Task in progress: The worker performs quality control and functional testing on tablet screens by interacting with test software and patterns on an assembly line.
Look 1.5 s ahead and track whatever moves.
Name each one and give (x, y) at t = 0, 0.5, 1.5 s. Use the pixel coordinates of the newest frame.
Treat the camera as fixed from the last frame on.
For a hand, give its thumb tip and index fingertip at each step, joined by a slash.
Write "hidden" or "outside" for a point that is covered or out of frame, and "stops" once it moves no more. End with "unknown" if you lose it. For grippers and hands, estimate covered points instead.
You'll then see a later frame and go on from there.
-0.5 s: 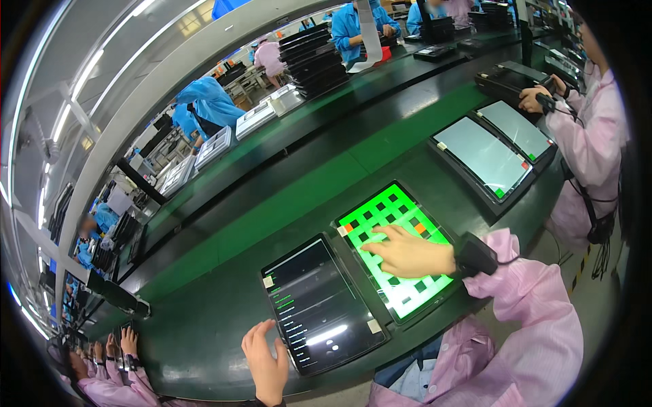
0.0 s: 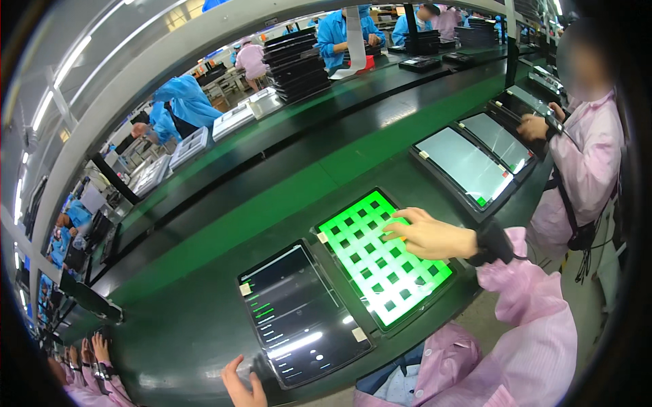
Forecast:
black tray holding two tablets: (343, 286) (342, 281) (284, 185)
left hand: (256, 375)/(243, 356) (304, 389)/(263, 358) (273, 250)/(264, 238)
right hand: (406, 246)/(386, 231) (444, 301)/(429, 258) (457, 210)/(458, 189)

